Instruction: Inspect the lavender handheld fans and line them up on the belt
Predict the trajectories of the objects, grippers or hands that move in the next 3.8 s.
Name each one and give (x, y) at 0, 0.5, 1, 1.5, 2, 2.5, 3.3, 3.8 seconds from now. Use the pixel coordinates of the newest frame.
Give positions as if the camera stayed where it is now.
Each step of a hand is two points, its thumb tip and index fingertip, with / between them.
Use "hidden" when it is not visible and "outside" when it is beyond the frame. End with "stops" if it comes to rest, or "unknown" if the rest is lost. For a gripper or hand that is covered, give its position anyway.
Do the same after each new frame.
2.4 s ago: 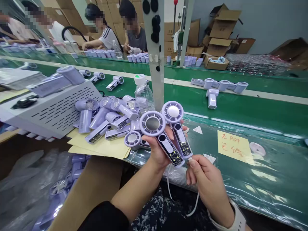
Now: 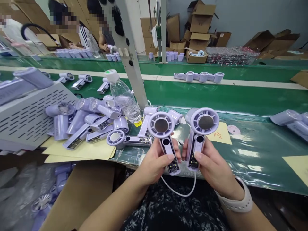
lavender handheld fan: (165, 140) (158, 141) (154, 139) (165, 141) (163, 141) (165, 142) (168, 147) (168, 154)
lavender handheld fan: (200, 136) (189, 139) (191, 145) (197, 142) (197, 144) (193, 147) (195, 150) (199, 155)
left hand: (177, 155)/(173, 138) (168, 156)/(167, 139) (161, 149)/(162, 138) (172, 151)/(171, 144) (170, 156)/(170, 140) (175, 161)/(171, 145) (162, 145)/(162, 145) (178, 168)/(177, 152)
right hand: (195, 150)/(188, 143) (184, 152)/(182, 146) (191, 154)/(184, 151) (195, 150)/(189, 147) (195, 153)/(188, 153) (190, 161)/(183, 154) (201, 147)/(188, 150) (205, 150)/(193, 155)

